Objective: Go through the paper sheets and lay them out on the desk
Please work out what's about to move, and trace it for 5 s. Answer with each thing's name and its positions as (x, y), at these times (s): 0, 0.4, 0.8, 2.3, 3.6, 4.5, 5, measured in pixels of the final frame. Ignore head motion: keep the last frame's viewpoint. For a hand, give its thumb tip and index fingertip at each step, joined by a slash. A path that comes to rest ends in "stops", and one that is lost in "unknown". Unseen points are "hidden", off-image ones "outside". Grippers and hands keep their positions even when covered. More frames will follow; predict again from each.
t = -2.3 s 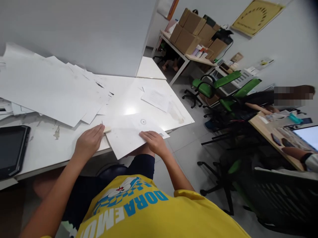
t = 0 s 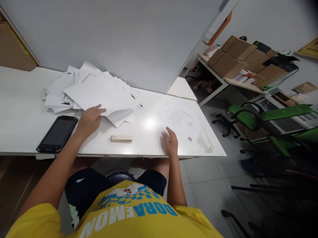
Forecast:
cream stapler: (122, 138) (122, 138) (122, 138) (128, 140) (127, 139) (127, 142) (129, 140)
large blank white sheet: (99, 96) (158, 105) (166, 142) hidden (188, 120) stops
small creased white sheet: hidden (119, 106) (119, 106) (119, 106) (114, 104) (158, 121) (157, 144)
left hand: (103, 114)/(107, 113) (133, 125)/(136, 121) (138, 142)/(139, 138) (128, 143)/(131, 137) stops
right hand: (165, 133)/(165, 128) (163, 143)/(148, 142) (155, 155)/(145, 161) unknown

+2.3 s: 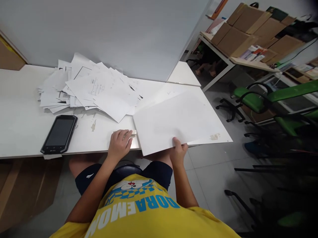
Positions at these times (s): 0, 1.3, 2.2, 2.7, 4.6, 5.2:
small creased white sheet: (117, 101) (111, 99) (159, 113) (160, 137) hidden (158, 139)

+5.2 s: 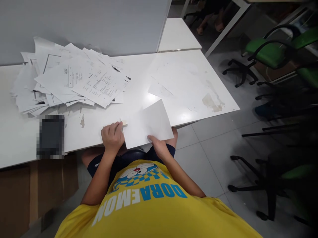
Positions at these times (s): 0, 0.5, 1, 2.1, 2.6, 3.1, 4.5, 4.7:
small creased white sheet: (148, 126) (147, 124) (163, 113) (165, 78) stops
small sheet with printed text columns: (99, 85) (99, 85) (99, 85) (93, 86) (134, 113) (158, 119) (141, 119) (141, 119)
right hand: (148, 135)/(152, 125) (149, 133)/(152, 123) (166, 120)/(167, 110) (102, 104)/(99, 100) (144, 122)/(140, 122) (140, 134)/(139, 123) (135, 139)/(127, 129) (137, 136)/(128, 131)

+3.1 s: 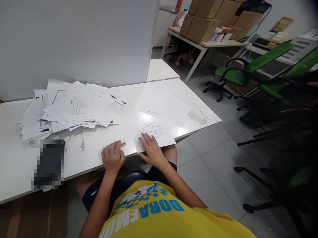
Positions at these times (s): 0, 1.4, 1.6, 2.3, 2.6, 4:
small sheet with printed text columns: (155, 136) (140, 137) (139, 137) (178, 100) (161, 105) (160, 105)
right hand: (140, 151)/(138, 141) (136, 157)/(128, 148) (138, 154)/(128, 149) (173, 121)/(167, 115) (152, 111)/(149, 107) (136, 156)/(130, 147)

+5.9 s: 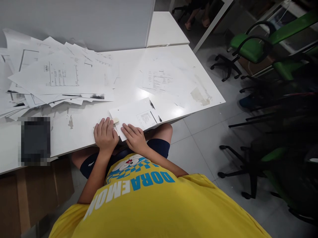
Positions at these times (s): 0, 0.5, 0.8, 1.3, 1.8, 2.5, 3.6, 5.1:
small sheet with black ink smudges: (135, 118) (136, 117) (135, 116) (202, 79) (169, 92) (173, 90) stops
small sheet with printed table: (61, 75) (61, 75) (61, 75) (61, 75) (61, 75) (67, 80) (133, 119) (134, 119)
right hand: (126, 138)/(120, 128) (126, 138)/(119, 128) (130, 137)/(122, 130) (221, 99)/(229, 83) (148, 88)/(151, 81) (98, 94)/(96, 88) (143, 131)/(137, 120) (150, 128)/(142, 122)

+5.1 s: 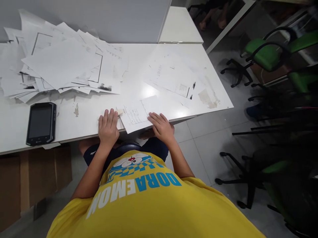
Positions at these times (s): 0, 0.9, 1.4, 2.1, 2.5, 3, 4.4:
cream stapler: (119, 112) (116, 116) (108, 117) stops
small sheet with printed table: (139, 113) (162, 73) (166, 73) stops
small blank white sheet: (62, 63) (62, 63) (58, 62) (78, 71) (81, 69) (84, 72) (148, 109)
left hand: (114, 124)/(117, 112) (112, 128)/(115, 116) (74, 91)/(66, 74) (83, 93)/(87, 85) (104, 86)/(91, 77) (97, 95)/(91, 79) (131, 127)/(140, 120)
right hand: (153, 124)/(146, 118) (158, 85)/(161, 79) (144, 90)/(142, 85) (142, 91)/(138, 88) (143, 91)/(139, 88) (143, 91)/(139, 89) (156, 124)/(148, 117)

